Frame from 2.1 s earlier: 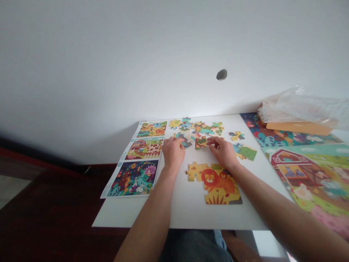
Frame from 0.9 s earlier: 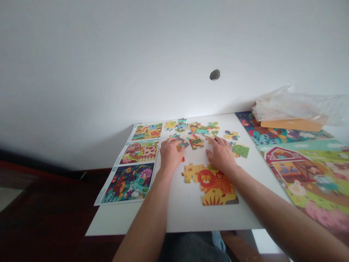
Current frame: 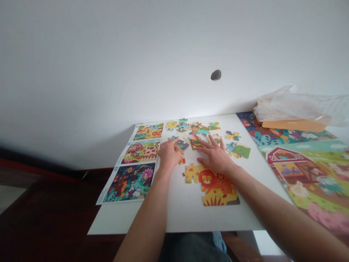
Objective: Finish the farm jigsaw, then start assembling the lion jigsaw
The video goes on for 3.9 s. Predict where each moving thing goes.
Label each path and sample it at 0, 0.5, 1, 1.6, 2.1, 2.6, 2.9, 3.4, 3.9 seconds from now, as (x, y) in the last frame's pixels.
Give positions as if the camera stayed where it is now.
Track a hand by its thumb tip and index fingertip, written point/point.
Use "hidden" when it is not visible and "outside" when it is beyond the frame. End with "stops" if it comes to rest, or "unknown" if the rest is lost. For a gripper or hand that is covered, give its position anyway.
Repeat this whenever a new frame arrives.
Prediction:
dark red and green jigsaw piece: (197, 144) (199, 147) (200, 152) (200, 152) (200, 153) (199, 151) (199, 151) (199, 151) (198, 155)
left hand: (177, 147)/(179, 140) (177, 147)/(178, 144) (178, 147)/(178, 143) (192, 146)/(191, 142) (186, 137)/(185, 133) (183, 137)/(176, 130) (181, 137)/(180, 132) (195, 140)/(197, 133) (198, 142)/(199, 135)
right hand: (200, 158)/(196, 149) (202, 156)/(199, 151) (201, 155)/(200, 154) (200, 155)/(197, 149) (200, 153)/(198, 149) (202, 153)/(199, 150) (201, 148)/(199, 145) (198, 150)/(200, 138) (201, 147)/(203, 144)

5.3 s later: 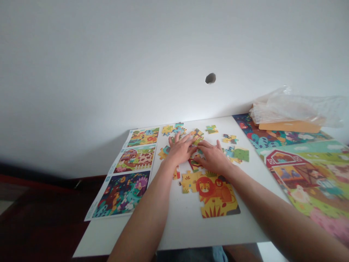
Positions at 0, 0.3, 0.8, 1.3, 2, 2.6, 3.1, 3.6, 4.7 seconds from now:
left hand: (195, 147)/(197, 140) (195, 146)/(194, 142) (194, 145)/(188, 141) (190, 140)/(193, 139) (191, 144)/(192, 137) (173, 136)/(176, 133) (171, 133)/(172, 127) (181, 127)/(178, 126) (188, 128)/(184, 123)
right hand: (195, 157)/(194, 150) (195, 157)/(194, 152) (196, 158)/(193, 150) (200, 144)/(206, 130) (206, 145)/(203, 144) (203, 148)/(201, 140) (202, 149)/(199, 142) stops

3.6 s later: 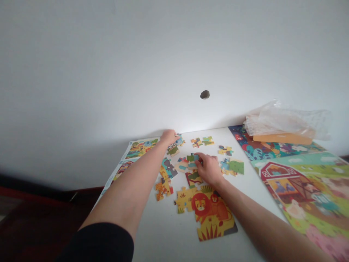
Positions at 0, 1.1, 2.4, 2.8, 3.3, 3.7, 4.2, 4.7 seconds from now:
teal and red corner jigsaw piece: hidden hidden (176, 135) (173, 158) (182, 177) (181, 187) (173, 204) (190, 214)
yellow jigsaw piece with green plant: hidden hidden (172, 129) (163, 153) (166, 170) (164, 211) (157, 215) (166, 209)
left hand: (179, 138)/(176, 138) (185, 139)/(182, 135) (179, 134)/(177, 131) (171, 157)/(174, 152) (176, 170)/(176, 162) (173, 212)/(161, 186) (163, 208)/(163, 192) (181, 217)/(183, 203)
right hand: (197, 161)/(194, 155) (197, 161)/(195, 155) (197, 160)/(195, 154) (190, 165)/(187, 162) (186, 180)/(187, 176) (185, 187)/(184, 175) (179, 198)/(175, 184) (189, 178)/(184, 173)

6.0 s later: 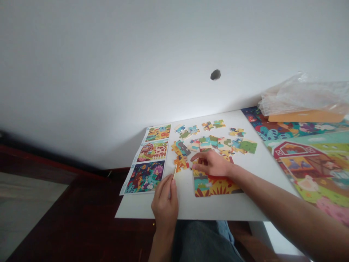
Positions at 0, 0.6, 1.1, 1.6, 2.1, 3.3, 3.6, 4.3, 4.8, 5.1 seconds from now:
teal and red corner jigsaw piece: (201, 186) (202, 185) (177, 183) hidden hidden (171, 183) (171, 183) (171, 183) (180, 173) (178, 182)
yellow jigsaw piece with green plant: (174, 175) (193, 171) (193, 169) (200, 182) (199, 183) (200, 189) (202, 184) stops
left hand: (174, 184)/(175, 177) (203, 187)/(186, 167) (176, 189)/(173, 170) (193, 192)/(199, 185) (193, 194)/(201, 185) (198, 198)/(200, 185) (200, 191)/(202, 181) (199, 191)/(204, 182) (182, 181)/(188, 173) (173, 189)/(177, 181)
right hand: (194, 167)/(192, 162) (196, 163)/(190, 155) (199, 166)/(190, 158) (202, 160)/(197, 158) (202, 158)/(198, 157) (203, 158)/(198, 157) (202, 158)/(198, 157) (203, 158)/(198, 157) (203, 158)/(198, 158) (203, 163)/(198, 161)

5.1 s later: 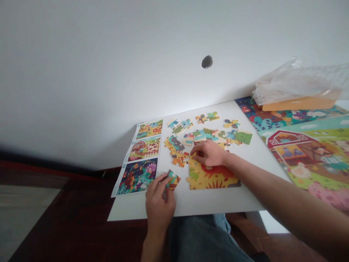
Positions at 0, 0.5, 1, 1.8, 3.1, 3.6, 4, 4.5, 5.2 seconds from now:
teal and red corner jigsaw piece: (172, 180) (180, 181) (179, 180) (176, 180) (175, 176) (176, 180) (180, 180) (176, 176) (174, 174)
left hand: (167, 187)/(171, 179) (176, 191)/(184, 182) (179, 188)/(180, 176) (172, 186)/(178, 176) (172, 185)/(171, 172) (176, 188)/(177, 176) (182, 189)/(180, 176) (175, 184)/(176, 176) (174, 180)/(173, 170)

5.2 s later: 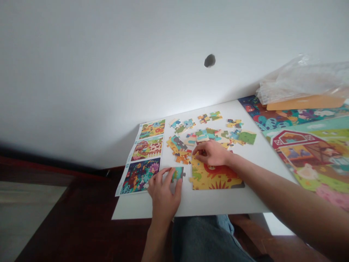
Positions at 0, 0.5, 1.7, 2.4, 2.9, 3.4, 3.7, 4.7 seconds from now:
teal and red corner jigsaw piece: (177, 174) (178, 175) (180, 177) (183, 181) (191, 178) (190, 177) (190, 177) (186, 168)
left hand: (177, 179)/(175, 169) (179, 181)/(177, 169) (175, 185)/(181, 176) (183, 189)/(184, 174) (195, 186)/(196, 176) (189, 140)/(190, 145) (189, 144)/(190, 148) (180, 138)/(186, 142)
right hand: (199, 156)/(194, 156) (199, 156)/(194, 156) (199, 157)/(195, 157) (199, 157)/(195, 156) (206, 156)/(199, 155) (197, 167)/(195, 160) (192, 193)/(188, 169) (186, 177)/(180, 153)

